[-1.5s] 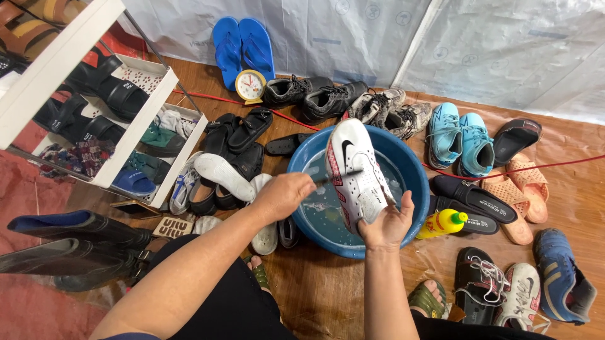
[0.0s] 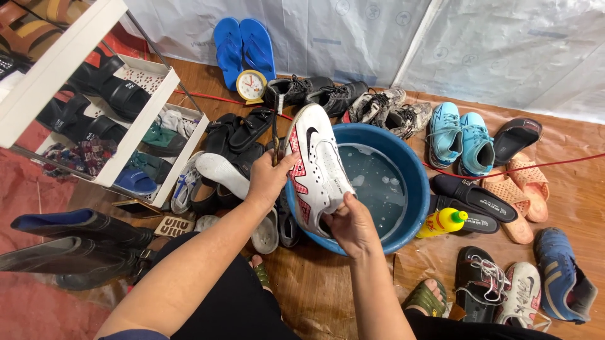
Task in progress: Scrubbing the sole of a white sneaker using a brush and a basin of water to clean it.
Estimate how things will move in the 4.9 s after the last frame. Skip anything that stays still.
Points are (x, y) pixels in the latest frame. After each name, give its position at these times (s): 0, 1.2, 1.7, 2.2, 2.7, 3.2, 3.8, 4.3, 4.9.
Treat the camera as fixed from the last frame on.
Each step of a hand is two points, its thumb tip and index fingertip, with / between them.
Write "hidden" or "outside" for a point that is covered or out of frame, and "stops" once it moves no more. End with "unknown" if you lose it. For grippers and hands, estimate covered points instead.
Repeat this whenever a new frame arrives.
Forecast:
white sneaker with red pattern: (315, 170) (341, 171) (344, 175) (345, 175) (346, 175) (334, 185) (354, 181) (353, 181) (345, 184)
black toothbrush: (276, 134) (329, 191) (333, 196) (335, 185) (313, 144) (318, 145) (337, 193) (330, 188) (329, 181)
left hand: (302, 152)/(291, 164) (308, 188)/(300, 193) (308, 193)/(304, 197) (308, 187)/(307, 189) (290, 159)/(291, 162) (293, 157)/(291, 160) (309, 191)/(306, 194) (307, 189)/(302, 194) (308, 183)/(303, 191)
right hand: (349, 192)/(335, 194) (310, 222)/(324, 196) (327, 214)/(339, 188) (389, 208)/(360, 179) (402, 211)/(365, 180) (395, 213)/(358, 189) (415, 203)/(372, 171) (414, 206)/(373, 174) (404, 205)/(365, 180)

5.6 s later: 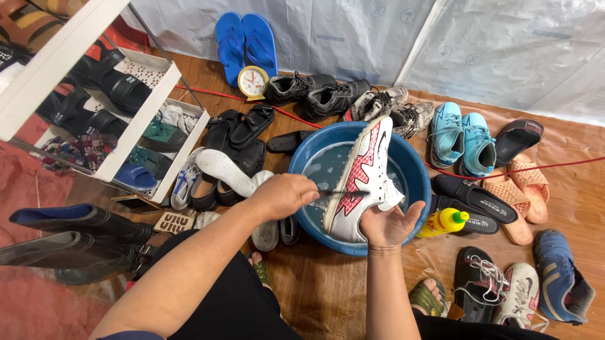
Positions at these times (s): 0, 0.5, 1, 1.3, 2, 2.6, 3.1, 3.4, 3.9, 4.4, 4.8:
white sneaker with red pattern: (363, 179) (363, 180) (365, 179) (358, 178) (347, 180) (378, 178) (380, 177) (381, 178) (387, 179) (393, 179) (398, 177)
black toothbrush: (340, 193) (339, 196) (340, 199) (335, 173) (340, 178) (338, 184) (345, 185) (345, 188) (340, 189) (345, 192) (348, 198)
left hand: (315, 193)/(312, 197) (314, 196)/(310, 202) (317, 194)/(313, 203) (314, 181)/(309, 189) (316, 182)/(309, 187) (315, 190)/(312, 194) (322, 194)/(317, 201) (321, 193)/(316, 200) (318, 192)/(312, 198) (322, 197)/(316, 207) (324, 205)/(316, 214)
right hand: (425, 205)/(381, 168) (426, 204)/(382, 168) (426, 203)/(384, 170) (417, 203)/(377, 172) (407, 200)/(365, 181) (439, 203)/(401, 165) (442, 207)/(403, 167) (444, 206)/(407, 167) (445, 209)/(412, 171) (457, 209)/(420, 168) (459, 210)/(428, 171)

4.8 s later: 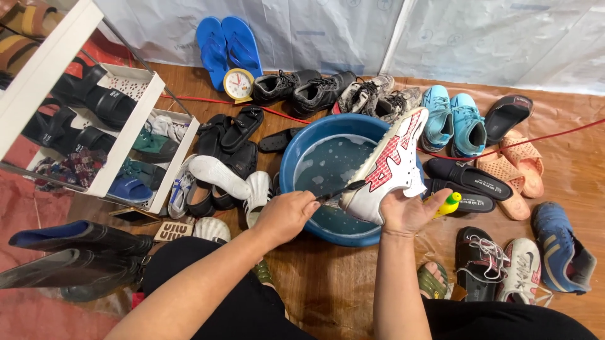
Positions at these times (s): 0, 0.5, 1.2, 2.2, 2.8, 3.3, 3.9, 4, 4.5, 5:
white sneaker with red pattern: (388, 167) (377, 169) (388, 168) (386, 172) (380, 172) (386, 172) (373, 172) (370, 172) stops
black toothbrush: (338, 192) (342, 175) (344, 188) (317, 231) (331, 231) (311, 188) (339, 178) (334, 169) (342, 183) (345, 195)
left hand: (315, 201)/(308, 211) (319, 187)/(314, 196) (319, 195)/(314, 200) (308, 227)/(300, 229) (315, 221)/(311, 227) (290, 189)/(288, 196) (315, 186)/(309, 192) (312, 180)/(305, 187) (319, 186)/(311, 192) (317, 195)/(311, 200)
right hand: (449, 195)/(416, 159) (443, 195)/(405, 156) (446, 193)/(411, 157) (446, 194)/(415, 163) (445, 190)/(410, 159) (449, 190)/(416, 159) (439, 188)/(396, 158) (437, 187)/(395, 157) (429, 185)/(387, 156) (424, 184)/(386, 159)

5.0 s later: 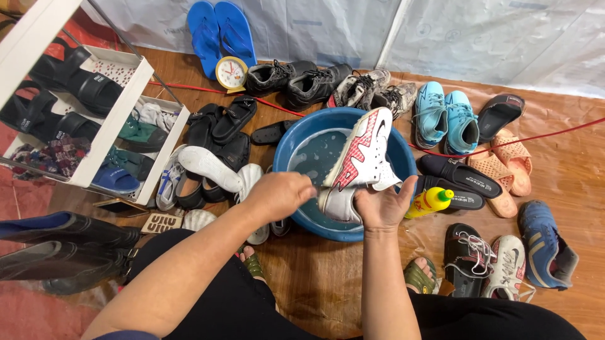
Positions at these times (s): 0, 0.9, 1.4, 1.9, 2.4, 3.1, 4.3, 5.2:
white sneaker with red pattern: (360, 164) (377, 166) (383, 167) (389, 167) (366, 176) (369, 178) (334, 184) (359, 182)
black toothbrush: (337, 188) (342, 202) (336, 198) (333, 182) (334, 162) (336, 199) (300, 127) (326, 172)
left hand: (309, 188)/(303, 193) (316, 199)/(309, 201) (309, 195)/(301, 195) (306, 184)/(299, 187) (305, 170)/(298, 175) (307, 198)/(299, 204) (280, 144)/(273, 164) (299, 183)/(294, 191)
right hand: (417, 179)/(380, 152) (440, 180)/(405, 151) (439, 179)/(408, 154) (441, 180)/(412, 158) (425, 182)/(379, 159) (429, 191)/(385, 161) (389, 190)/(345, 177) (419, 191)/(371, 164)

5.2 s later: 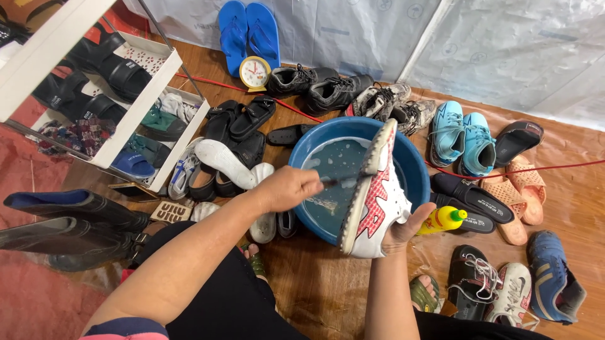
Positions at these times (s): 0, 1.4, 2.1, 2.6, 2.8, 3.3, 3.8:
white sneaker with red pattern: (375, 192) (391, 194) (402, 194) (365, 190) (357, 186) (352, 164) hidden
black toothbrush: (346, 178) (345, 209) (340, 220) (340, 156) (329, 167) (324, 140) (336, 178)
left hand: (319, 186)/(312, 194) (319, 206)/(311, 212) (313, 213)/(305, 220) (345, 178)/(340, 188) (340, 187)/(335, 186) (337, 182)/(332, 167) (328, 179)/(332, 190)
right hand: (436, 207)/(389, 175) (444, 213)/(406, 176) (454, 213)/(418, 176) (416, 208)/(375, 177) (400, 224)/(370, 176) unknown

